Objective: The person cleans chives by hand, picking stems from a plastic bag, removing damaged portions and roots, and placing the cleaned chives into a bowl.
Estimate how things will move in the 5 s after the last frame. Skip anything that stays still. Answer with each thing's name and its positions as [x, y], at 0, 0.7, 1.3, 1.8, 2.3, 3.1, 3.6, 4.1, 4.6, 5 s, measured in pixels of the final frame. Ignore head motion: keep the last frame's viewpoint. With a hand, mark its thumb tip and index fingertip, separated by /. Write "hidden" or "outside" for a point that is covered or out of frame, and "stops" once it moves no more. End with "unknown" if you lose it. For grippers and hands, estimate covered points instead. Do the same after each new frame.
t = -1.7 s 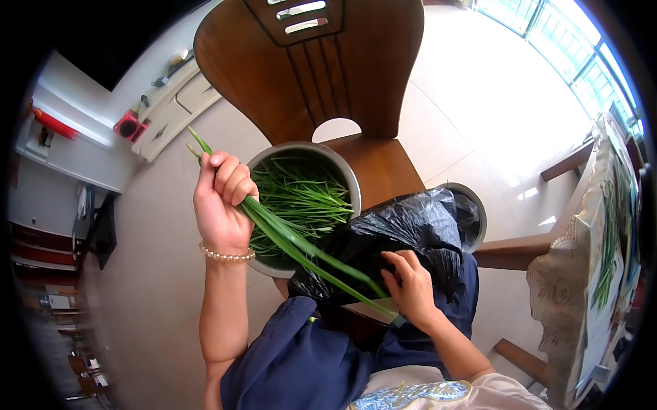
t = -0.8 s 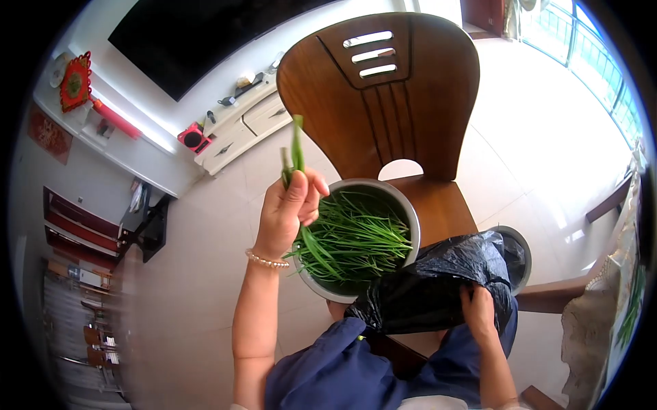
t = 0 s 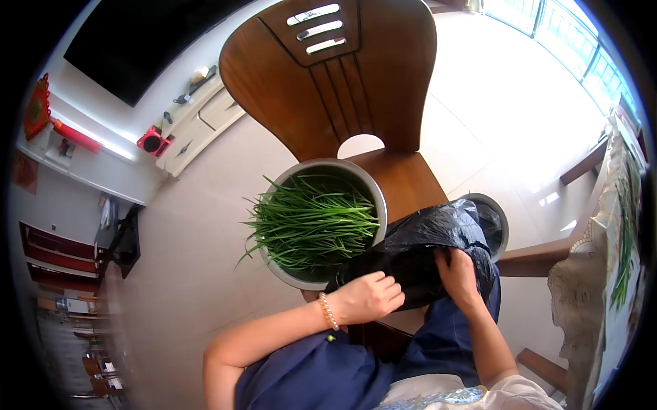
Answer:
black plastic bag: [416, 251] [419, 250] [419, 258] [418, 260] [414, 258] [427, 253] stops
leafy chive stem with withered tips: hidden hidden hidden hidden hidden hidden hidden [424, 264] [409, 273] [403, 273]
left hand: [388, 305]/[387, 296] [384, 313]/[390, 284] [385, 319]/[384, 319] [385, 324]/[386, 322] [387, 322]/[389, 321] [398, 289]/[406, 266] [389, 281]/[393, 261] [403, 283]/[403, 267] [416, 281]/[412, 274] [407, 275]/[405, 279]
right hand: [438, 252]/[443, 247] [449, 245]/[460, 223] [435, 282]/[435, 276] [415, 280]/[405, 268] [416, 256]/[411, 239] [430, 277]/[427, 271] [443, 241]/[438, 239] [444, 264]/[441, 257] [421, 273]/[420, 269] [428, 263]/[431, 253]

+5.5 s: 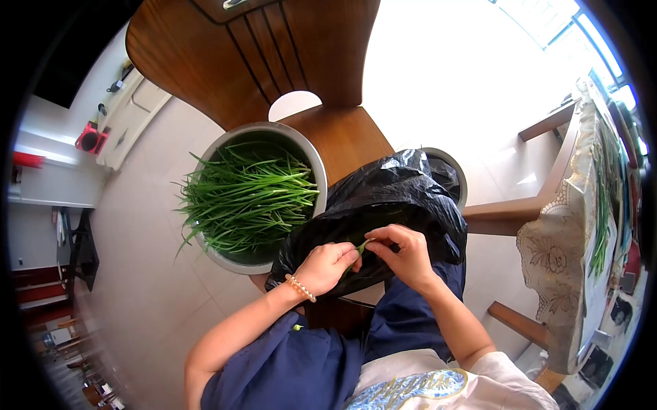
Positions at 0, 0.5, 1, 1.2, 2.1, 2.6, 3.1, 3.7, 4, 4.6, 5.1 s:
leafy chive stem with withered tips: [354, 252] [350, 237] [319, 221] [322, 221] [299, 217] [291, 218] [289, 218] [287, 218] stops
left hand: [357, 252]/[354, 265] [347, 236]/[352, 232] [296, 208]/[301, 200] [301, 208]/[306, 201] [270, 201]/[272, 198] [253, 201]/[257, 197] [238, 199]/[245, 194] [237, 200]/[244, 196] [233, 202]/[241, 195] unknown
right hand: [372, 243]/[372, 233] [365, 254]/[364, 225] [371, 248]/[370, 227] [366, 251]/[366, 235] [374, 246]/[368, 246] [384, 230]/[383, 228] [386, 228]/[391, 219] [384, 225]/[382, 225] [389, 230]/[384, 225] [364, 244]/[363, 242] [385, 243]/[374, 229]

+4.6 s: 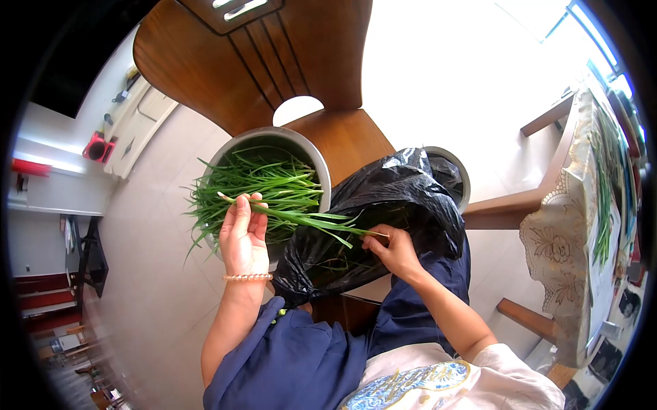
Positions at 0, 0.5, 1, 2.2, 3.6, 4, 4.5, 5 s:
slender leafy chive stem: hidden hidden hidden hidden [373, 223] [356, 247] [348, 249] [337, 242]
right hand: [367, 240]/[366, 237] [387, 237]/[376, 225] [377, 241]/[376, 234] [371, 270]/[374, 264] [398, 221]/[398, 216] [379, 245]/[379, 243] [358, 248]/[354, 244] [393, 220]/[398, 214]

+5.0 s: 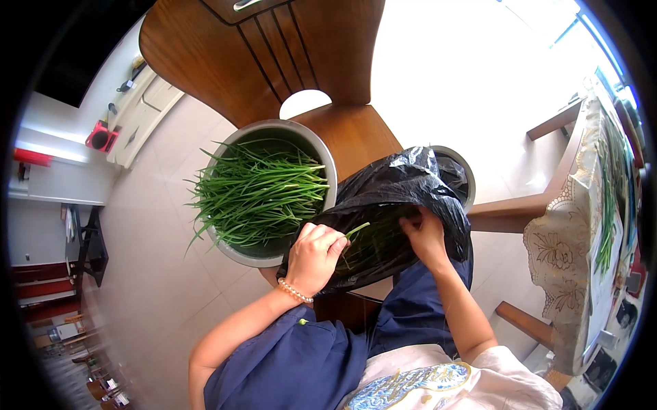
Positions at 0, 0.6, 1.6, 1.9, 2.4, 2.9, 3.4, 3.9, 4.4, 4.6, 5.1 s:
slender leafy chive stem: [343, 239] [341, 238] [283, 222] [281, 222] hidden hidden hidden hidden hidden hidden hidden
thick leafy chive stem: hidden hidden hidden hidden hidden hidden hidden hidden [382, 225] [368, 232] [363, 245]
left hand: [345, 241]/[342, 242] [335, 229]/[338, 225] [237, 204]/[250, 198] [236, 203]/[249, 197] [209, 166]/[202, 157] [360, 274]/[358, 259] [355, 290]/[353, 286] [355, 289]/[354, 289] [360, 288]/[359, 280] [370, 258]/[363, 232] [362, 250]/[364, 245]
right hand: [399, 219]/[404, 213] [352, 251]/[353, 245] [388, 232]/[384, 232] [368, 251]/[367, 247] [397, 247]/[394, 242] [411, 226]/[400, 213] [415, 215]/[412, 196] [415, 204]/[412, 194] [413, 214]/[417, 206] [392, 230]/[392, 219] [385, 241]/[384, 234]

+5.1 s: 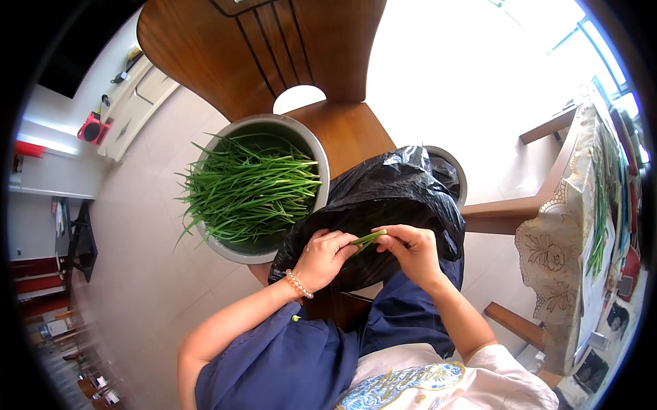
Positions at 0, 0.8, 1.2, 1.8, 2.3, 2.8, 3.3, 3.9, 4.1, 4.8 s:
thick leafy chive stem: [355, 243] [346, 240] [353, 243] [323, 208] [264, 194] [277, 209] [127, 162] [355, 172] [351, 160] [391, 150]
left hand: [354, 248]/[356, 243] [345, 242]/[345, 238] [351, 246]/[353, 238] [320, 217]/[332, 202] [219, 192]/[214, 167] [231, 205]/[228, 181] unknown
right hand: [378, 240]/[377, 232] [404, 229]/[407, 212] [377, 243]/[378, 226] [337, 259]/[334, 242] [383, 232]/[379, 220] [374, 249]/[379, 214] [388, 257]/[397, 219] [369, 240]/[349, 231] [362, 236]/[343, 231] [374, 222]/[365, 212]

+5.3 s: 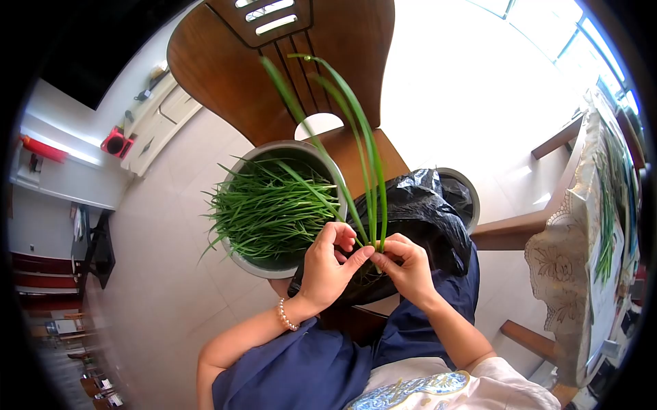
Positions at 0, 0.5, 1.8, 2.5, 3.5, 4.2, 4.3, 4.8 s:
thick leafy chive stem: [361, 174] [351, 207] [346, 196] [338, 190] [239, 216] hidden hidden hidden
chive flower stalk with bud: hidden [380, 155] [366, 159] [332, 153] [359, 127] [281, 170] [278, 170] [302, 186]
left hand: [370, 249]/[354, 236] [360, 245]/[357, 243] [362, 248]/[360, 236] [358, 249]/[354, 234] [283, 212]/[279, 209] [334, 230]/[338, 227] [328, 229]/[333, 228] [339, 237]/[347, 235]
right hand: [373, 256]/[373, 247] [370, 257]/[371, 250] [370, 250]/[367, 238] [360, 248]/[367, 240] [377, 245]/[379, 241] [358, 268]/[357, 267] [358, 270]/[357, 270] [362, 281]/[366, 273]

